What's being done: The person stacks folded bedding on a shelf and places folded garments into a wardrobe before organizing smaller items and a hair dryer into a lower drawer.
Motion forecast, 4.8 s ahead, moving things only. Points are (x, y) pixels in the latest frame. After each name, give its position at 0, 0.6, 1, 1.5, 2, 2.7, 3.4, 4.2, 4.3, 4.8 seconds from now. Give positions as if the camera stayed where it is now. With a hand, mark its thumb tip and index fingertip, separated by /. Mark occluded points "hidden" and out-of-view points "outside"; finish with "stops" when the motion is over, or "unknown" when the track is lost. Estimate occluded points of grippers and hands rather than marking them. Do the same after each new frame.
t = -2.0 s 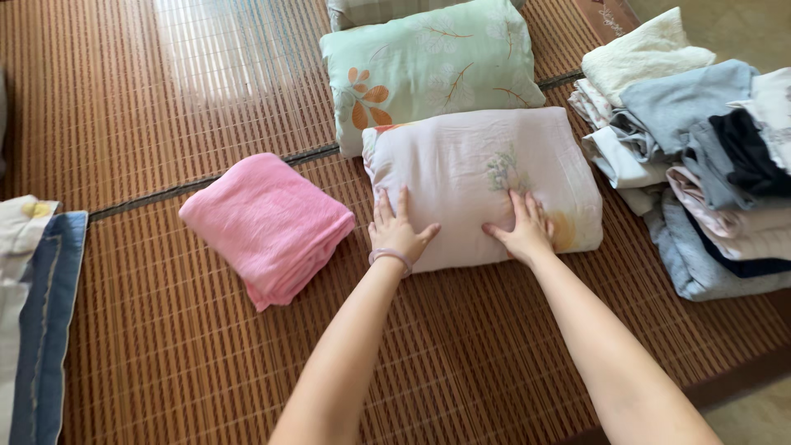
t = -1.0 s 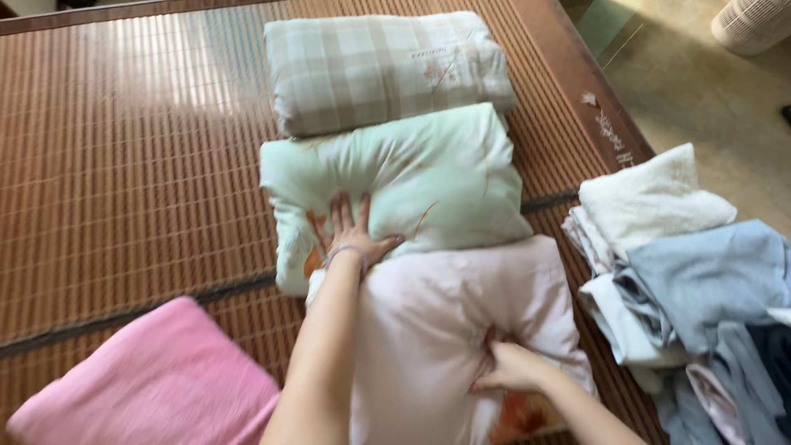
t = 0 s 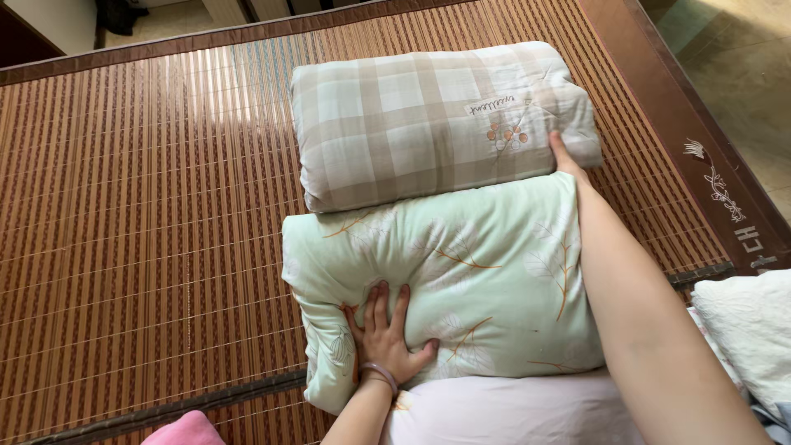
beige plaid folded quilt: (439, 124) (437, 90) (555, 174) (502, 213) (579, 279) outside outside outside outside outside
left hand: (435, 346)/(404, 287) (428, 342)/(399, 287) (424, 340)/(397, 285) (418, 328)/(385, 274) outside outside unknown
right hand: (560, 134)/(534, 163) (549, 39)/(530, 35) outside/(778, 252) (578, 364)/(569, 346) outside unknown

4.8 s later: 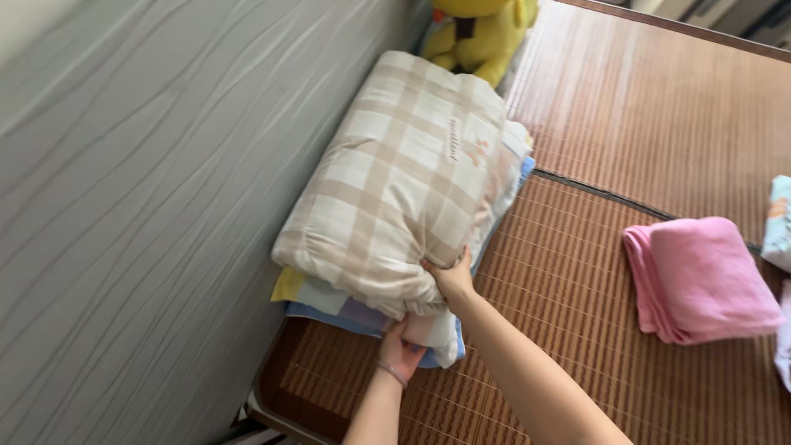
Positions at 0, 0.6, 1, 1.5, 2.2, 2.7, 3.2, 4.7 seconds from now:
beige plaid folded quilt: (395, 179) (358, 183) stops
pale pink floral folded quilt: (785, 340) (785, 340) (785, 340) outside outside outside outside (387, 158)
left hand: (402, 315)/(410, 308) (583, 338)/(577, 328) (733, 401)/(710, 385) (784, 367)/(715, 332) outside outside/(736, 337) outside/(753, 407) (361, 181)/(326, 134)
right hand: (422, 260)/(468, 243) (703, 347)/(698, 343) outside outside outside outside outside (442, 187)/(475, 171)

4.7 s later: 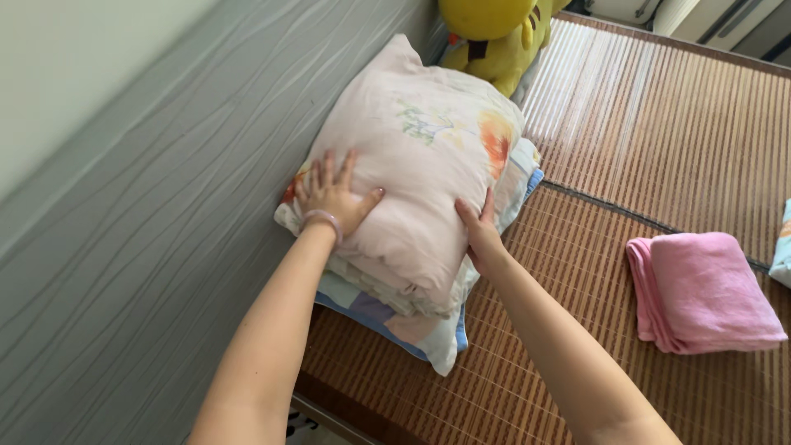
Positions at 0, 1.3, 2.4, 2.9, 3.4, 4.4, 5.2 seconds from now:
pale pink floral folded quilt: (408, 173) hidden hidden hidden hidden (422, 283) (422, 283)
mint green leaf-print folded quilt: (784, 247) (784, 247) outside outside outside (466, 132) (451, 127)
left hand: (384, 193)/(354, 150) outside (783, 402)/(750, 338) (744, 383)/(718, 356) outside (309, 197)/(334, 186) (416, 187)/(368, 142)
right hand: (458, 201)/(491, 188) outside outside outside outside (528, 163)/(519, 157) (481, 174)/(508, 161)

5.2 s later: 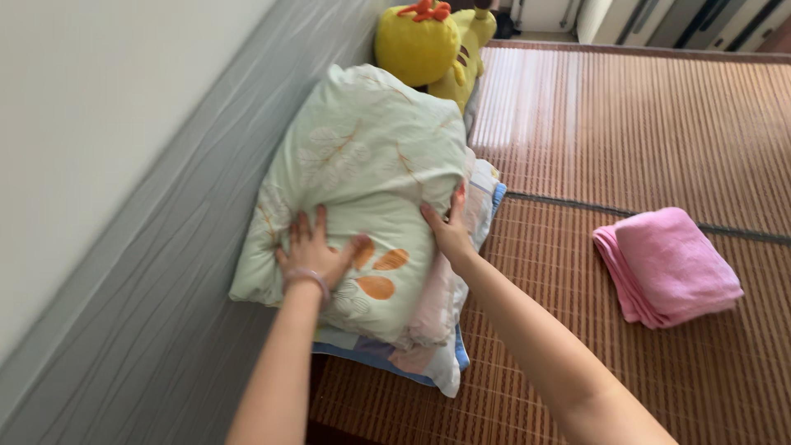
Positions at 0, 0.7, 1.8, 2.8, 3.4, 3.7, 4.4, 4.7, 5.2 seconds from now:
mint green leaf-print folded quilt: (358, 198) (382, 278) stops
bright pink folded blanket: (667, 266) (667, 266) (649, 315) (621, 196) (352, 161) (330, 163) stops
left hand: (365, 236)/(316, 204) (553, 290)/(537, 262) (593, 315)/(578, 326) (526, 189)/(500, 106) (370, 174)/(344, 123) (392, 137)/(332, 102) (347, 162)/(343, 153) (355, 246)/(357, 237) outside
right hand: (425, 208)/(449, 189) (678, 304)/(672, 325) (691, 349)/(648, 344) outside/(706, 236) (375, 229)/(428, 187) (380, 226)/(423, 192) (534, 284)/(538, 266) (679, 302)/(672, 285) outside

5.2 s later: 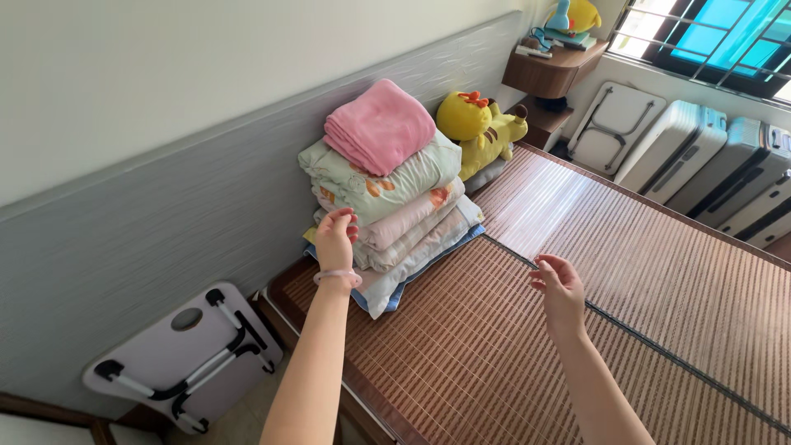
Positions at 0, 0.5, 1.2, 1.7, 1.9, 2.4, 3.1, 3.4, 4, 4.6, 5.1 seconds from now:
left hand: (346, 215)/(352, 209) (419, 248)/(423, 244) outside outside outside outside outside outside outside outside unknown
right hand: (543, 262)/(539, 256) (581, 328)/(580, 319) outside outside outside outside outside outside outside outside outside

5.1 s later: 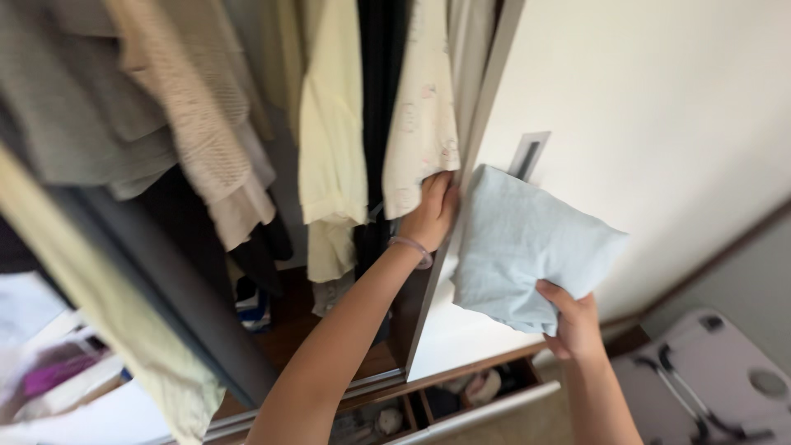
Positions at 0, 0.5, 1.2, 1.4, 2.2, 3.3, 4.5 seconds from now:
light blue folded garment bundle: (534, 251) (582, 184) (481, 178) (438, 201) (317, 288) (336, 298) hidden
left hand: (455, 187)/(448, 167) (475, 153)/(417, 110) (402, 190)/(409, 177) (343, 213)/(349, 207) (298, 292)/(298, 290) (347, 335)/(340, 311) unknown
right hand: (543, 287)/(545, 258) (588, 216)/(585, 193) (496, 208)/(491, 182) (453, 227)/(447, 205) (338, 297)/(337, 280) (368, 298)/(372, 289) unknown

